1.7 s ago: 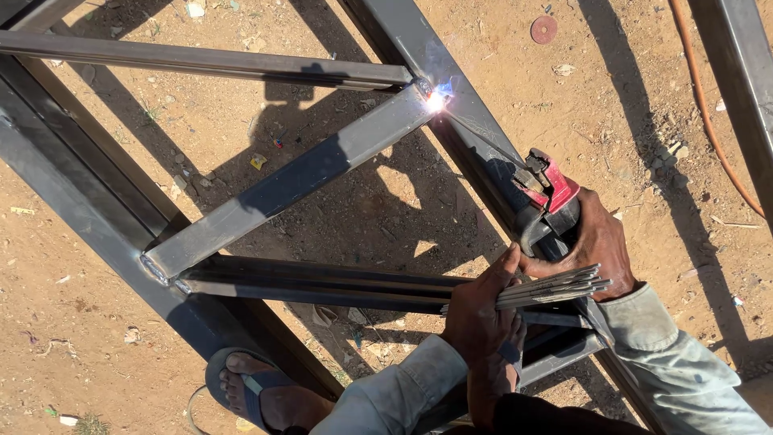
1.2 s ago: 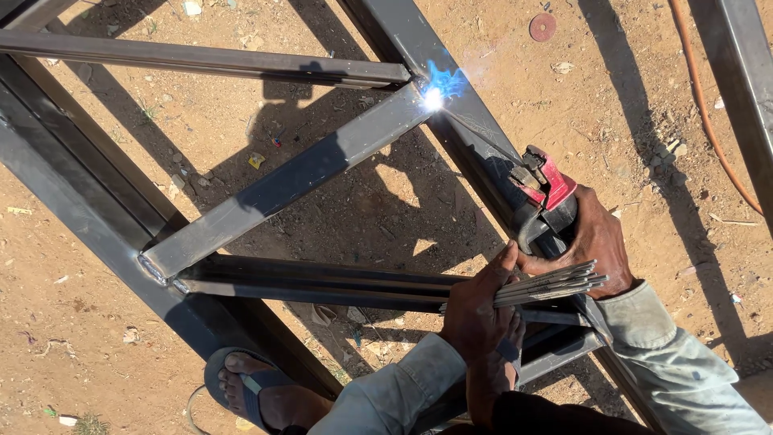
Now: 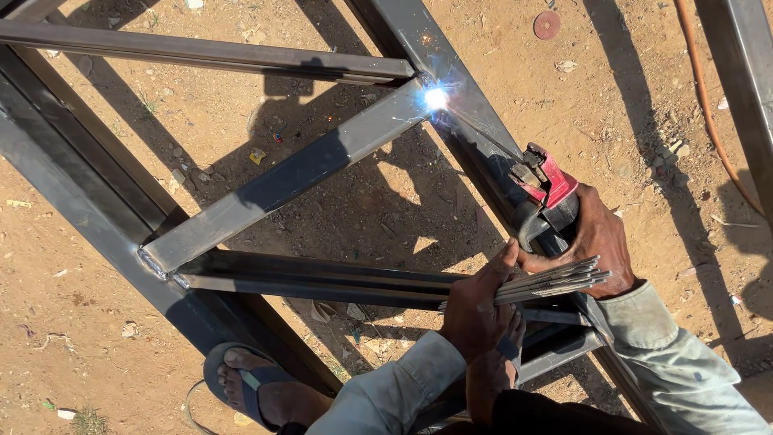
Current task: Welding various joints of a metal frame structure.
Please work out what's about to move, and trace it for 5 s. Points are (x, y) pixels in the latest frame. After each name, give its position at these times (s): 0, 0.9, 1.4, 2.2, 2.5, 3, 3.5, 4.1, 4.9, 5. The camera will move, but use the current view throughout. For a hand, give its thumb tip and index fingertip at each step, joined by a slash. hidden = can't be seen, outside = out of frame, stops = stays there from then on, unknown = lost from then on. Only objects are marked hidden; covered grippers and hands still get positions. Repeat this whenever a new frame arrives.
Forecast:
red and black electrode holder: (550, 199) (546, 199) (546, 195) (638, 109) (504, 145) (397, 156) (400, 178) (427, 162) (431, 153) (433, 152)
bundle of welding rods: (530, 286) (530, 285) (528, 282) (353, 128) (228, 103) (383, 219) (384, 261) (402, 233) (413, 224) (413, 224)
left hand: (509, 288)/(513, 239) (507, 283)/(510, 238) (506, 284)/(507, 237) (334, 166)/(338, 139) (283, 124)/(295, 135) (393, 203)/(414, 195) (389, 243)/(402, 217) (410, 217)/(424, 197) (420, 205)/(434, 191) (419, 206)/(435, 190)
right hand: (515, 249)/(564, 180) (511, 250)/(560, 177) (509, 248)/(557, 174) (589, 191)/(612, 154) (507, 185)/(532, 110) (419, 199)/(437, 149) (417, 216)/(432, 165) (445, 198)/(460, 151) (450, 186)/(465, 141) (450, 187)/(465, 142)

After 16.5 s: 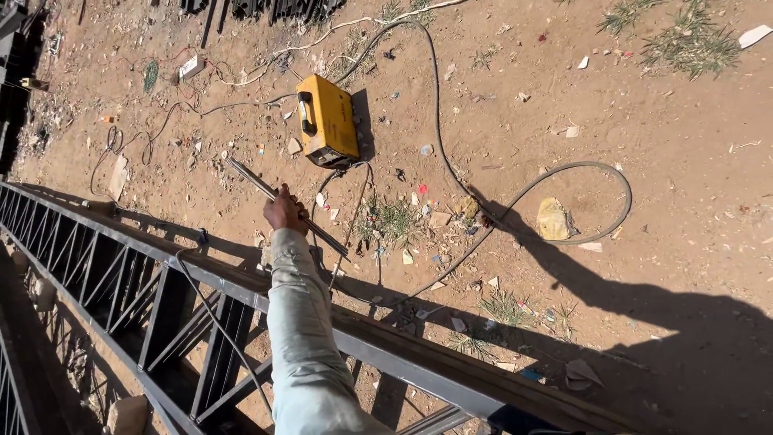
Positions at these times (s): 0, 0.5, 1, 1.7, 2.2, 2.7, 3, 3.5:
bundle of welding rods: (287, 208) (314, 226) outside outside outside outside outside outside
left hand: (273, 170)/(275, 173) (271, 178)/(284, 183) outside outside outside outside outside outside

